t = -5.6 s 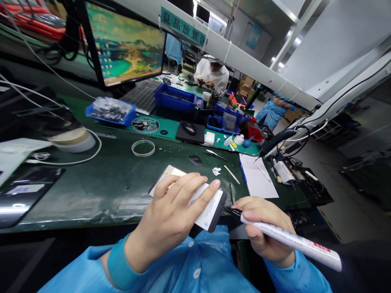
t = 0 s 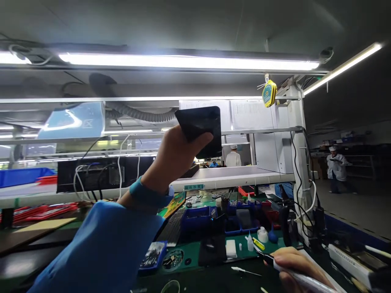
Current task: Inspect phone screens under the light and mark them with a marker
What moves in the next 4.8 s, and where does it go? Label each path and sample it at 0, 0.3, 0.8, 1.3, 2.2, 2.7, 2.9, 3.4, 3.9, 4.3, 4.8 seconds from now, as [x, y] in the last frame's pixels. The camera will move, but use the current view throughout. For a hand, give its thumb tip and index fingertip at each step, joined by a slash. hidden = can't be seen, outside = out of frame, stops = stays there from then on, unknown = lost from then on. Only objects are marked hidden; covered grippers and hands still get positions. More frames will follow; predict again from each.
phone screen panel: [200, 130] [198, 122] [208, 175] [234, 228] [194, 129] [195, 122] [201, 137] [231, 273] outside outside outside
white marker pen: hidden hidden [326, 266] [269, 242] [297, 178] [300, 182] [297, 178] [261, 252] outside outside outside
left hand: [212, 135]/[209, 135] [210, 128]/[203, 133] [222, 176]/[216, 186] unknown

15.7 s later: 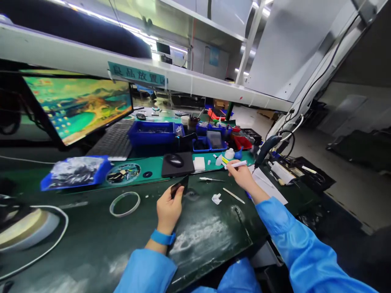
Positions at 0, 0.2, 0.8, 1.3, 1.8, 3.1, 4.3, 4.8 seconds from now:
white marker pen: [235, 164] [223, 154] [234, 144] [225, 150] [224, 142] [214, 152] stops
right hand: [224, 163]/[225, 166] [214, 155]/[215, 159] [227, 142]/[227, 141] [221, 151]/[222, 147] [221, 138]/[222, 137] [208, 149]/[210, 150] unknown

